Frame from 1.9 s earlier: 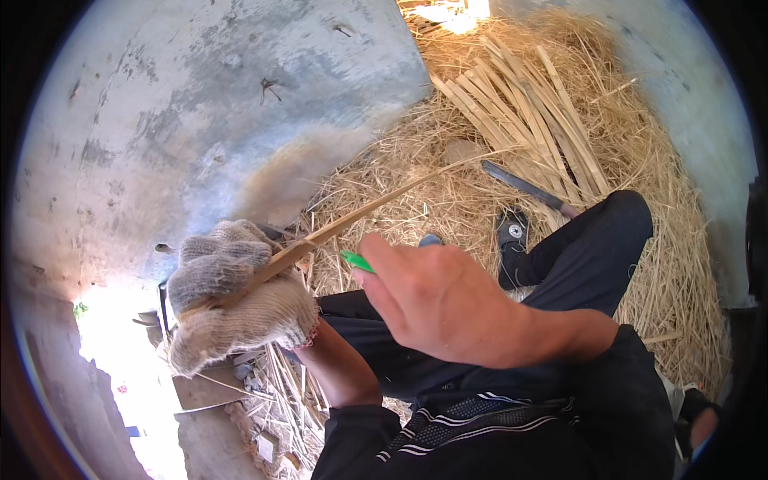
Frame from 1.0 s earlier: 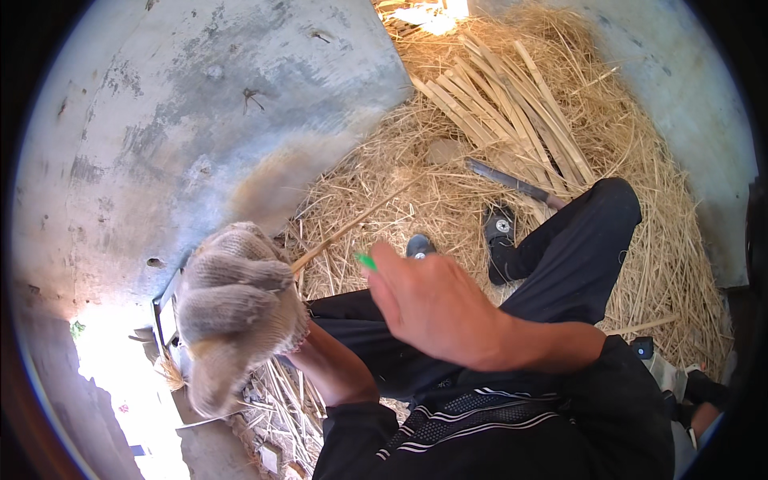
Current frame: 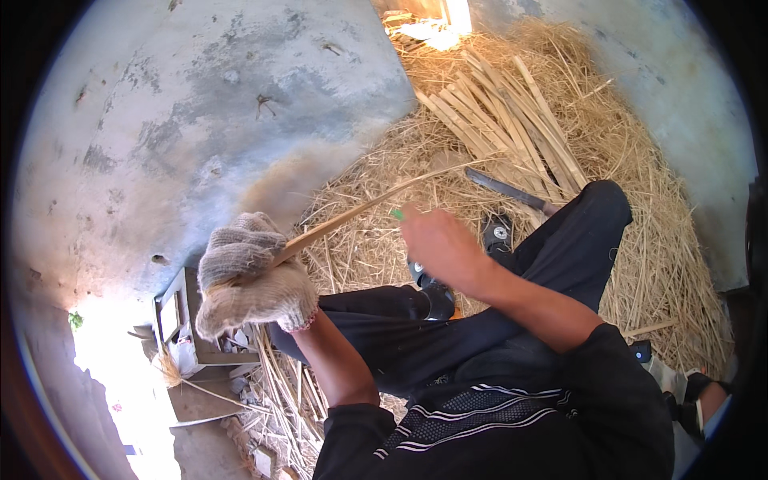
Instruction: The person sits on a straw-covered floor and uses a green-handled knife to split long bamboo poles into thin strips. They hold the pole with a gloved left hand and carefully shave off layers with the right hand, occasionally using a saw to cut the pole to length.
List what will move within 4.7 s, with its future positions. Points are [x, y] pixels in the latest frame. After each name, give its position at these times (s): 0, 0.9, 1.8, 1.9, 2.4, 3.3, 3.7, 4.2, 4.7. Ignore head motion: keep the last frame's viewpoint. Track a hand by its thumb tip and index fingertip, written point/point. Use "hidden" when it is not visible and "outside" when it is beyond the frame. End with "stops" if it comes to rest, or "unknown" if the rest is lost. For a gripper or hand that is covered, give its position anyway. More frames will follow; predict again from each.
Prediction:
thin bamboo strip: [338, 221] [353, 203] [336, 208] [340, 208] [339, 228] [341, 215] [332, 223] [313, 224] [337, 211]
green-handled knife: [397, 215] [420, 203] [363, 230] [374, 224] [377, 229] [356, 254] [355, 249] [353, 225] [399, 205]
left hand: [206, 342]/[254, 263] [174, 315]/[240, 266] [166, 297]/[234, 261] [193, 319]/[255, 264] [210, 375]/[259, 294] [222, 378]/[266, 280] [196, 361]/[248, 284] [174, 317]/[232, 274] [170, 311]/[241, 257]
right hand: [414, 233]/[413, 222] [427, 210]/[432, 208] [367, 241]/[379, 236] [376, 234]/[388, 229] [383, 241]/[393, 237] [365, 264]/[375, 258] [371, 257]/[376, 246] [371, 232]/[374, 225] [404, 216]/[409, 210]

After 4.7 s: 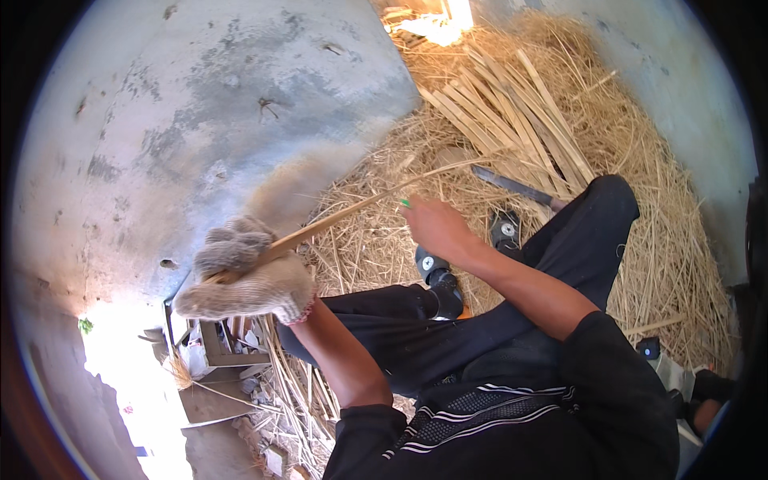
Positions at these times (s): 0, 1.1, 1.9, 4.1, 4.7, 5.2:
thin bamboo strip: [338, 216] [304, 229] [313, 230] [343, 229] [344, 239] [304, 257]
green-handled knife: [406, 204] [348, 241] [343, 241] [413, 207] [451, 191] [365, 250]
left hand: [176, 321]/[244, 264] [180, 292]/[210, 254] [189, 291]/[220, 268] [198, 301]/[241, 304] [195, 312]/[243, 311] [202, 329]/[237, 306]
right hand: [410, 215]/[415, 209] [348, 257]/[361, 250] [353, 258]/[365, 246] [417, 217]/[426, 214] [453, 199]/[456, 197] [370, 263]/[381, 254]

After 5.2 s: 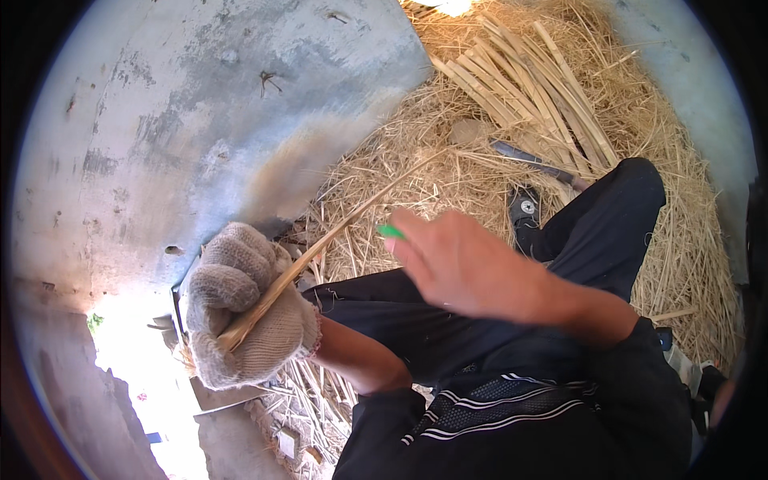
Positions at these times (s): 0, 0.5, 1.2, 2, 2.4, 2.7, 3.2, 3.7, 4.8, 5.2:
thin bamboo strip: [322, 244] [339, 253] [331, 244] [377, 248] [335, 243] [324, 242] [383, 208] [416, 210] [348, 220] [344, 210]
green-handled knife: [389, 232] [358, 288] [453, 250] [407, 248] [377, 242] [389, 216] [433, 255] [447, 215] [393, 208] [364, 230]
left hand: [202, 337]/[243, 304] [248, 360]/[267, 309] [242, 422]/[254, 301] [279, 392]/[277, 350] [281, 295]/[269, 294] [225, 302]/[258, 276] [308, 239]/[314, 243] [372, 234]/[351, 239] [264, 273]/[290, 254] [219, 293]/[254, 288]
right hand: [396, 246]/[407, 236] [372, 306]/[398, 293] [461, 261]/[479, 263] [417, 264]/[429, 258] [392, 258]/[405, 251] [415, 222]/[422, 219] [427, 269]/[443, 261] [440, 234]/[454, 232] [396, 217]/[407, 212] [367, 247]/[386, 240]

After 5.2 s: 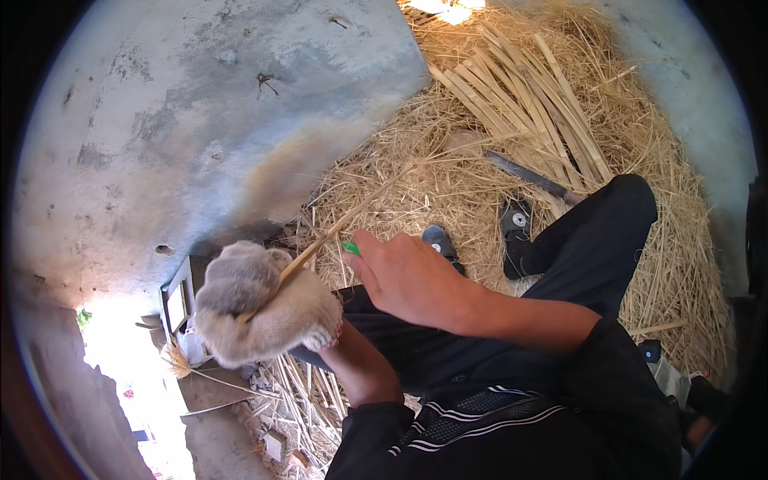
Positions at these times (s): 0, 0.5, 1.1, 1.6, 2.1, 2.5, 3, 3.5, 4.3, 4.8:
thin bamboo strip: [330, 233] [355, 233] [359, 217] [345, 229] [352, 223] [354, 227] [348, 231] [364, 232] [351, 238] [352, 241]
green-handled knife: [350, 248] [383, 256] [382, 230] [368, 229] [400, 214] [421, 207] [405, 204] [466, 189] [399, 232] [383, 246]
left hand: [208, 316]/[242, 309] [199, 289]/[258, 297] [214, 274]/[262, 281] [198, 302]/[260, 282] [207, 283]/[264, 281] [208, 284]/[263, 283] [204, 289]/[258, 294] [204, 285]/[260, 293] [240, 308]/[280, 304] [254, 318]/[292, 305]
right hand: [353, 265]/[372, 258] [381, 278]/[400, 268] [388, 241]/[406, 238] [383, 233]/[399, 231] [397, 226]/[411, 226] [418, 217]/[429, 218] [418, 218]/[424, 215] [465, 200]/[469, 195] [402, 245]/[414, 241] [397, 251]/[413, 245]

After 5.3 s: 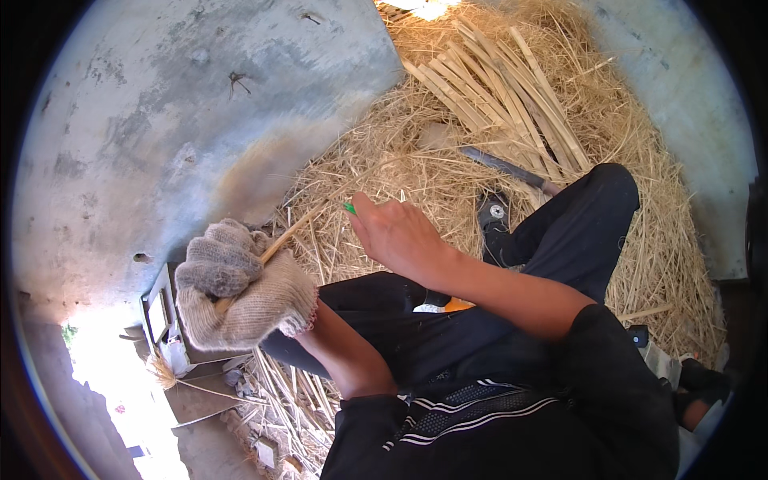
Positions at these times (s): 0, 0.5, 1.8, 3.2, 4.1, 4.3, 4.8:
thin bamboo strip: [306, 220] [307, 230] [319, 224] [317, 224] [316, 231] [318, 232] [343, 237]
green-handled knife: [349, 208] [376, 202] [364, 216] [361, 221] [402, 192] [388, 189] [431, 175]
left hand: [193, 295]/[238, 293] [184, 295]/[231, 297] [190, 311]/[238, 290] [195, 316]/[243, 286] [184, 301]/[235, 291] [188, 315]/[236, 296] [201, 310]/[260, 297]
right hand: [360, 223]/[373, 216] [392, 208]/[403, 204] [363, 228]/[379, 223] [363, 232]/[378, 227] [400, 204]/[410, 203] [402, 199]/[405, 198] [439, 181]/[444, 183]

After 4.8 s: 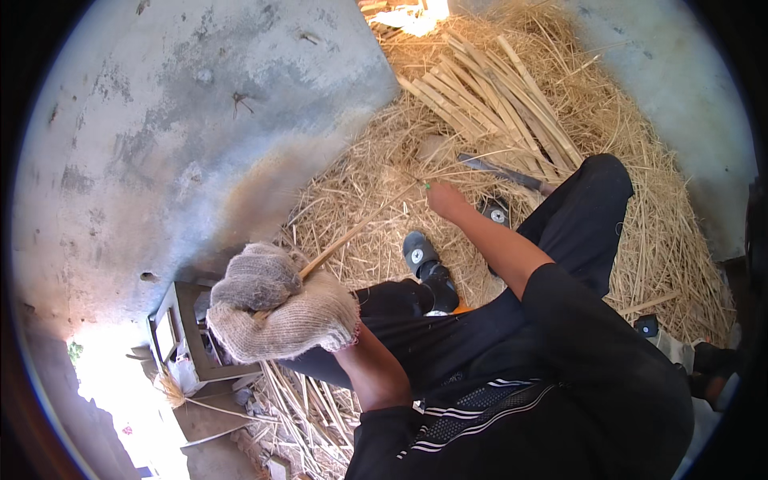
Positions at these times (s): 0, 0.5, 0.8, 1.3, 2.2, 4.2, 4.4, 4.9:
thin bamboo strip: [346, 238] [318, 245] [323, 238] [315, 253] [298, 102] [334, 152] [338, 160] [330, 175]
green-handled knife: [427, 186] [358, 248] [360, 260] [376, 214] [431, 241] [300, 181] [316, 182] [382, 182]
left hand: [213, 311]/[269, 299] [223, 315]/[258, 315] [252, 294]/[268, 311] [225, 313]/[256, 316] [193, 39]/[213, 44] [182, 131]/[204, 132] [169, 142]/[207, 146] [157, 174]/[194, 176]
right hand: [436, 191]/[440, 194] [369, 253]/[383, 246] [369, 264]/[377, 255] [395, 235]/[400, 231] [430, 252]/[437, 247] [321, 210]/[325, 190] [328, 208]/[333, 192] [379, 207]/[382, 196]

